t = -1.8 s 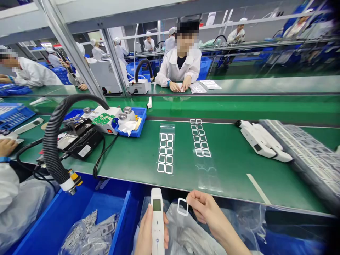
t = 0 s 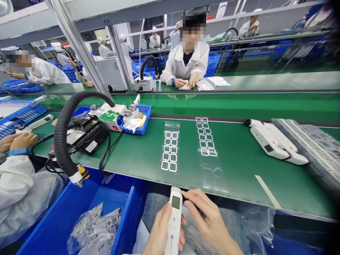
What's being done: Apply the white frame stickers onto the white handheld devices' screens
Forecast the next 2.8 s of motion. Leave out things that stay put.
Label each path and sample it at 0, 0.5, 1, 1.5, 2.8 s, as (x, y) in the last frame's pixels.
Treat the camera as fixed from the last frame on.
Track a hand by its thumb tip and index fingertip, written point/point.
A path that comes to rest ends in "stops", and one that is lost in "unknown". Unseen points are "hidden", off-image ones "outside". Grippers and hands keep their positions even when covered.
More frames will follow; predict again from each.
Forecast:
white handheld thermometer: (174, 221) (179, 207) (191, 122) (208, 100) hidden
white frame sticker: (176, 203) (185, 203) (201, 124) hidden hidden
clear sheet of white frame stickers: (171, 147) (171, 147) (171, 147) (171, 147) (162, 147)
left hand: (171, 200)/(184, 219) (187, 206)/(186, 211) (164, 130)/(166, 133) (166, 132)/(166, 135) (162, 125)/(162, 129)
right hand: (187, 202)/(178, 192) (189, 194)/(182, 191) (200, 129)/(201, 127) (206, 103)/(209, 103) (171, 125)/(174, 130)

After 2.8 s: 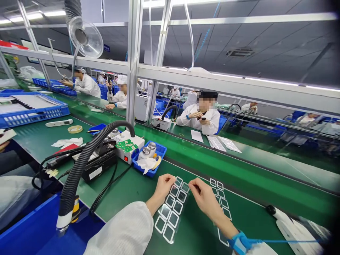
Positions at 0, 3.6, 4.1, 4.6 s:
white frame sticker: (185, 188) hidden hidden outside

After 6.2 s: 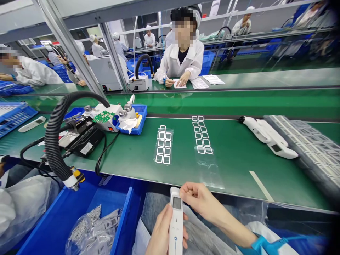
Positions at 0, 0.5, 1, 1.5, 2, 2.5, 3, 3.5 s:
white handheld thermometer: (176, 222) (172, 216) (176, 211) (178, 143) (195, 97) (186, 92) hidden hidden
white frame sticker: (177, 203) (174, 199) (182, 203) (193, 149) hidden hidden hidden hidden
left hand: (168, 201)/(185, 216) (167, 197)/(182, 215) (186, 207)/(186, 209) (161, 137)/(164, 140) (163, 126)/(165, 129) (161, 126)/(162, 127) stops
right hand: (177, 191)/(182, 199) (187, 203)/(176, 193) (184, 192)/(179, 193) (196, 153)/(195, 150) (197, 102)/(200, 104) (170, 121)/(172, 124) (165, 125)/(166, 128) (194, 120)/(193, 124)

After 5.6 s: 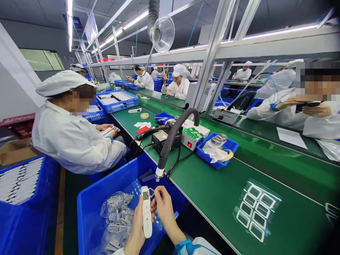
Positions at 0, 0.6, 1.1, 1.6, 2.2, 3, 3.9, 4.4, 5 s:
white handheld thermometer: (147, 212) (176, 240) outside hidden hidden hidden hidden hidden outside
white frame sticker: (151, 192) (190, 227) outside outside outside outside outside outside hidden
clear sheet of white frame stickers: (256, 209) (256, 209) (256, 209) (256, 209) (256, 209) (256, 209) (256, 209) (256, 209) (259, 216)
left hand: (145, 193)/(154, 202) (160, 216)/(169, 228) outside outside outside outside outside outside (276, 185)/(263, 189)
right hand: (154, 187)/(155, 193) (196, 221)/(197, 232) outside outside outside outside outside outside outside

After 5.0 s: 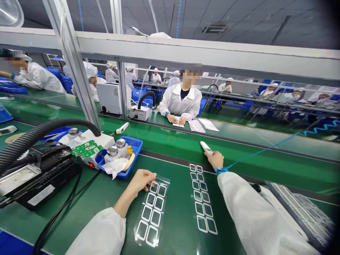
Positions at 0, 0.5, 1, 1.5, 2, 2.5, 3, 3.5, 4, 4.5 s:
white handheld thermometer: (207, 149) (89, 138) stops
white frame sticker: (162, 191) (161, 186) (160, 186) outside outside outside outside outside outside outside
clear sheet of white frame stickers: (152, 210) (156, 204) (154, 203) stops
left hand: (159, 172)/(154, 179) (157, 171)/(152, 177) (155, 171)/(153, 176) (156, 171)/(154, 177) (150, 175)/(150, 169) (146, 180)/(146, 173) (112, 219)/(120, 219) outside outside outside
right hand: (205, 151)/(207, 152) (169, 181)/(169, 183) (163, 180)/(164, 184) outside outside outside outside outside outside outside

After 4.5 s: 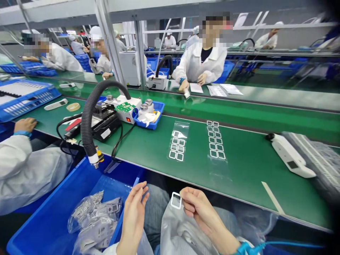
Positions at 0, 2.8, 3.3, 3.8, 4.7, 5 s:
white handheld thermometer: hidden hidden (104, 183) (156, 200) (170, 216) (172, 216)
white frame sticker: (176, 200) hidden hidden (184, 181) (185, 191) (181, 191)

